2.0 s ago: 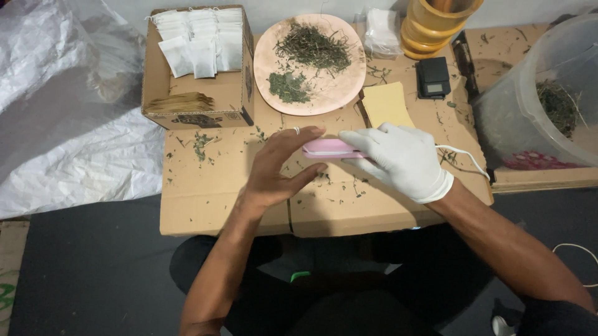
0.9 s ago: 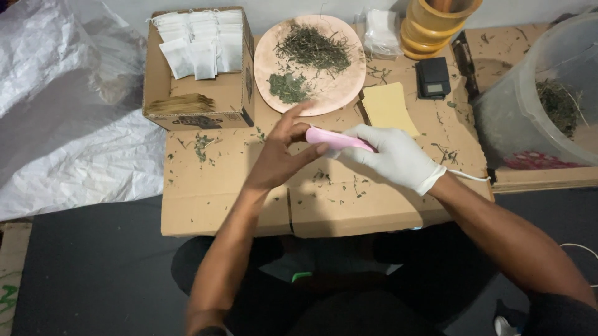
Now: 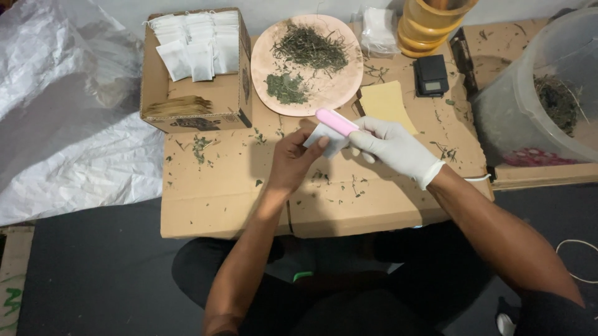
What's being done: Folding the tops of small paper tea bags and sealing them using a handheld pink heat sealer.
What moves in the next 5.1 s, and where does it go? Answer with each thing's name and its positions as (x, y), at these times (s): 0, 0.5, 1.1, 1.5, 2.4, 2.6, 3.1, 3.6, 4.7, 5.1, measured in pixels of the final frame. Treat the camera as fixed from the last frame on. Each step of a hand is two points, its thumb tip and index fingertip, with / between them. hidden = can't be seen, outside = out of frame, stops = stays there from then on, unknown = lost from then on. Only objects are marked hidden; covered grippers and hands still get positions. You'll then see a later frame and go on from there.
pink heat sealer: (348, 128) (348, 127) (345, 128) (350, 128) (357, 135) (356, 136) (354, 137) (352, 137) (356, 139) (359, 139)
left hand: (328, 139)/(329, 136) (334, 142)/(329, 137) (333, 137)/(327, 140) (337, 139)/(330, 137) (338, 144)/(333, 139) (338, 143)/(334, 143) (338, 144)/(337, 139) (337, 142)/(338, 137) (341, 144)/(340, 132) (341, 147)/(339, 133)
right hand: (346, 135)/(342, 140) (347, 135)/(343, 135) (348, 136)/(344, 133) (351, 138)/(346, 132) (352, 142)/(346, 125) (353, 144)/(349, 125) (352, 145)/(349, 127) stops

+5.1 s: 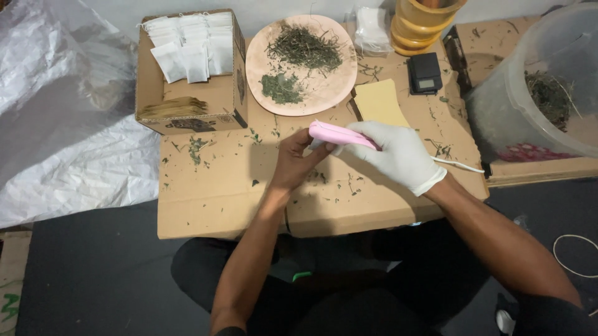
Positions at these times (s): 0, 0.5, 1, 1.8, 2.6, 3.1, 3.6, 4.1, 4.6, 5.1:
pink heat sealer: (353, 137) (351, 145) (358, 146) (429, 120) (441, 125) (439, 125) (424, 109) stops
white paper tea bag: (320, 145) (326, 150) (328, 150) (307, 136) (301, 129) (297, 127) stops
left hand: (336, 146)/(334, 132) (337, 149)/(338, 139) (337, 151)/(338, 140) (307, 140)/(311, 139) (302, 131)/(304, 123) (298, 129)/(302, 127) (301, 128)/(301, 132) stops
right hand: (349, 147)/(343, 129) (350, 150)/(344, 131) (353, 152)/(345, 130) (412, 119)/(415, 99) (425, 132)/(444, 128) (428, 133)/(446, 132) (405, 138)/(404, 115) (381, 140)/(377, 124) (376, 143)/(378, 138) (397, 123)/(396, 129)

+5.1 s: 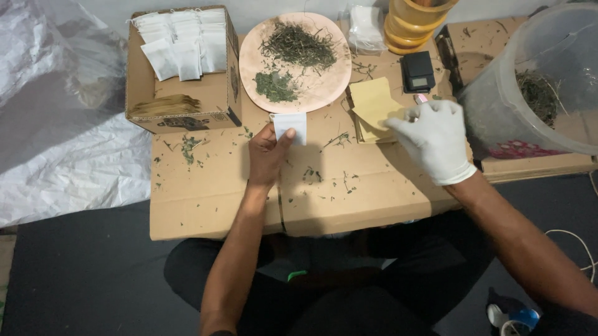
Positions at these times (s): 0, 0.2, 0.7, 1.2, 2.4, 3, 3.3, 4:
white paper tea bag: (291, 128) (289, 127) (305, 131) (324, 142) (315, 149) (354, 112) (324, 136) (328, 159)
tan kraft paper pouch: (376, 104) (374, 98) (360, 111) (331, 129) (320, 157) (296, 147) (309, 140) (317, 147)
left hand: (295, 127)/(294, 134) (293, 125)/(293, 131) (311, 133)/(309, 135) (328, 148)/(322, 146) (320, 155)/(319, 153) (292, 137)/(287, 154) (312, 134)/(293, 154) (314, 125)/(309, 138)
right hand: (391, 121)/(391, 127) (406, 106)/(400, 115) (395, 107)/(381, 105) (350, 134)/(339, 137) (320, 146)/(303, 116) (338, 127)/(348, 119) (318, 142)/(323, 141) (313, 140)/(320, 147)

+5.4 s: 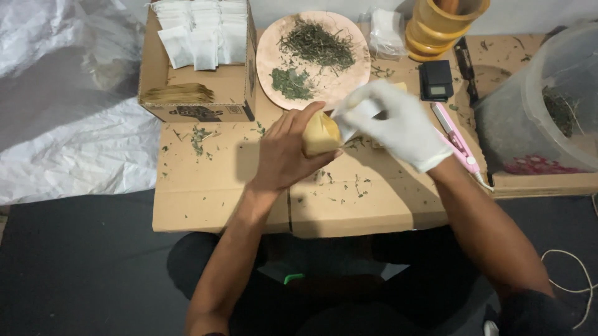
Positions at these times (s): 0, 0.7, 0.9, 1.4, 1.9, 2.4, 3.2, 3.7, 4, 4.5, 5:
white paper tea bag: (356, 118) (339, 107) (334, 105) (326, 111) (317, 118) (316, 123) hidden hidden hidden hidden hidden
tan kraft paper pouch: (321, 134) (322, 134) (318, 130) (315, 130) (310, 131) (307, 128) (300, 133) (308, 140) (302, 143) (304, 150) (310, 151)
left hand: (338, 154)/(324, 101) (342, 159)/(320, 97) (341, 155)/(310, 97) (334, 141)/(304, 93) (330, 132)/(303, 97) (331, 134)/(305, 104) (314, 157)/(310, 113) (304, 152)/(315, 133) (314, 155)/(325, 129) (322, 168)/(334, 138) (322, 168)/(337, 137)
right hand: (340, 118)/(346, 101) (337, 119)/(335, 106) (331, 123)/(330, 108) (331, 119)/(334, 107) (321, 123)/(318, 121) (316, 139)/(311, 132) (325, 125)/(317, 122) (324, 151)/(319, 137) (317, 153)/(310, 139) (319, 158)/(311, 147) (318, 168)/(334, 162)

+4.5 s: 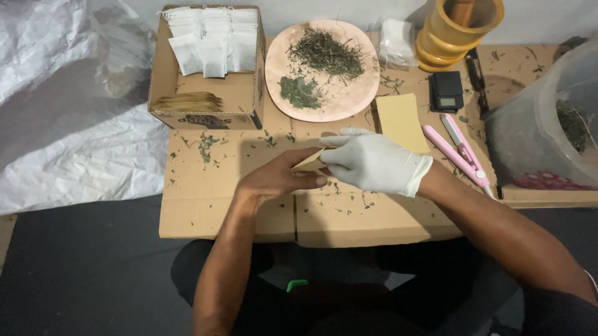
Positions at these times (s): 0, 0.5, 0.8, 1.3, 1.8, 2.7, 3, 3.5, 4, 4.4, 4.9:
tan kraft paper pouch: (312, 161) (318, 163) (320, 161) (319, 152) (311, 144) (325, 152) (326, 160) (325, 158) (318, 138) (342, 150) (341, 166)
left hand: (331, 182)/(343, 151) (330, 181)/(346, 150) (330, 178)/(345, 147) (319, 162)/(332, 125) (324, 167)/(311, 99) (327, 143)/(328, 140) (318, 136)/(317, 140) (313, 132)/(314, 132) (311, 132)/(303, 147) (339, 142)/(336, 147) (336, 150)/(326, 157)
right hand: (327, 169)/(319, 158) (326, 178)/(341, 173) (328, 177)/(336, 173) (323, 171)/(332, 158) (340, 153)/(336, 98) (331, 139)/(342, 159) (334, 135)/(336, 144) (333, 139)/(334, 144) (407, 121)/(407, 98) (377, 174)/(378, 149) (347, 159)/(352, 169)

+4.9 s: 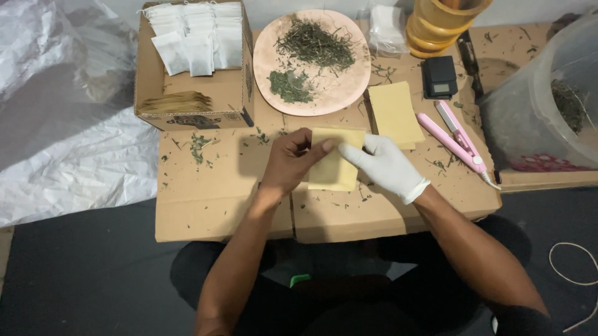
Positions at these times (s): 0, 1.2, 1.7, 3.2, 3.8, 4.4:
pink heat sealer: (457, 142) (457, 142) (456, 139) (367, 141) (365, 140) (358, 146)
tan kraft paper pouch: (335, 160) (335, 141) (313, 136) (321, 135) (320, 134) (329, 145)
left hand: (329, 144)/(319, 151) (336, 140)/(334, 144) (308, 130)/(283, 150) (333, 146)/(337, 142) (335, 146)/(337, 141) (336, 162)/(325, 111)
right hand: (341, 153)/(347, 162) (366, 131)/(368, 112) (437, 150)/(464, 141) (356, 156)/(357, 132) (357, 153)/(355, 133) (354, 158)/(353, 139)

